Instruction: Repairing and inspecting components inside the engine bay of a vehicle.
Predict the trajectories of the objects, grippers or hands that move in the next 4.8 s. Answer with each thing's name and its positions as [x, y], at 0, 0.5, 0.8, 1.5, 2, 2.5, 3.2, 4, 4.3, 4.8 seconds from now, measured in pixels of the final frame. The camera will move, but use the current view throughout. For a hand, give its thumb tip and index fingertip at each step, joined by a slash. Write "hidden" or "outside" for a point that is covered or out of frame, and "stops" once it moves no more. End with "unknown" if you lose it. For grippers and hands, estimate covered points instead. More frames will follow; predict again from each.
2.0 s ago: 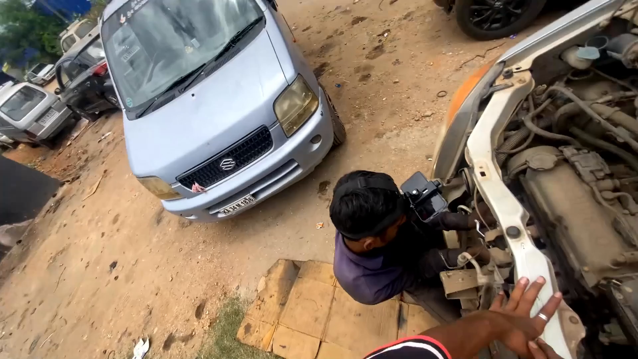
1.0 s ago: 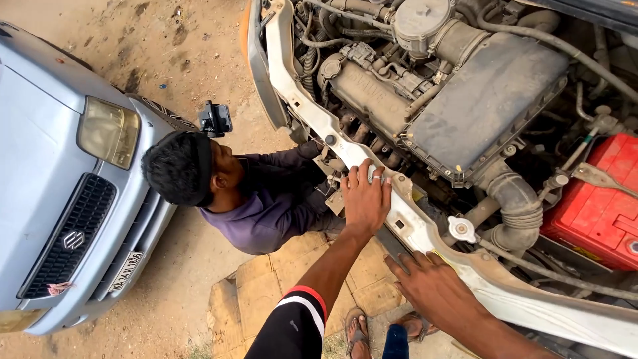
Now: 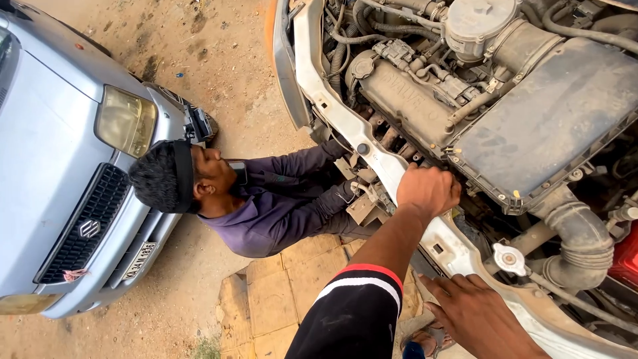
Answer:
right hand: [432, 310]/[424, 275] [430, 316]/[423, 282] [430, 321]/[423, 286] [431, 343]/[421, 306] [433, 345]/[425, 309] [432, 348]/[425, 310] stops

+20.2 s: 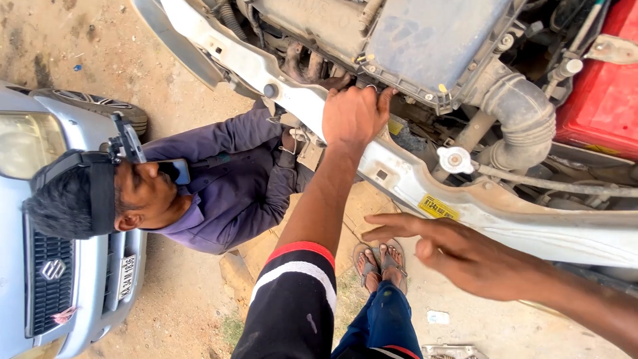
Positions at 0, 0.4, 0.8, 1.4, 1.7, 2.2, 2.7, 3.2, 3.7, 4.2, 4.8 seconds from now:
left hand: [396, 93]/[374, 114] [395, 92]/[371, 111] [394, 85]/[367, 110] [394, 89]/[375, 110] [392, 90]/[377, 116] [402, 85]/[383, 106] [407, 83]/[383, 108] [403, 87]/[380, 107] [410, 115]/[391, 129] [417, 130]/[394, 139] [415, 115]/[393, 126]
right hand: [404, 261]/[379, 224] [493, 155]/[382, 185] [494, 160]/[385, 182] [394, 284]/[378, 248] [396, 285]/[382, 253] [400, 280]/[387, 248] [421, 262]/[395, 234] [425, 266]/[395, 240] [407, 269]/[389, 242] [407, 278]/[389, 252] [450, 262]/[415, 237]

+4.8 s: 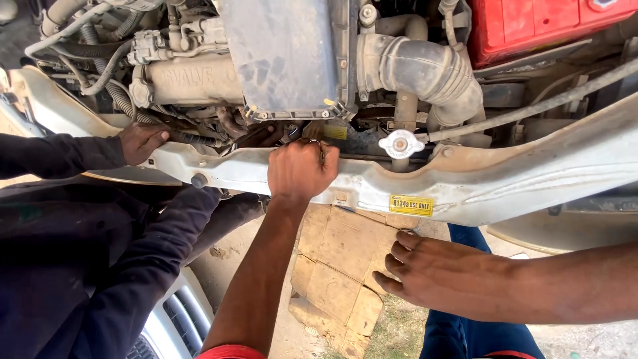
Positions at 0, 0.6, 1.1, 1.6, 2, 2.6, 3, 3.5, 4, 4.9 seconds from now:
right hand: [426, 283]/[383, 268] [432, 270]/[390, 258] [439, 267]/[390, 256] [434, 278]/[391, 264] [433, 269]/[396, 262] [433, 269]/[395, 261] [435, 275]/[395, 268] [435, 273]/[392, 265] [432, 254]/[397, 256] [434, 269]/[393, 263]

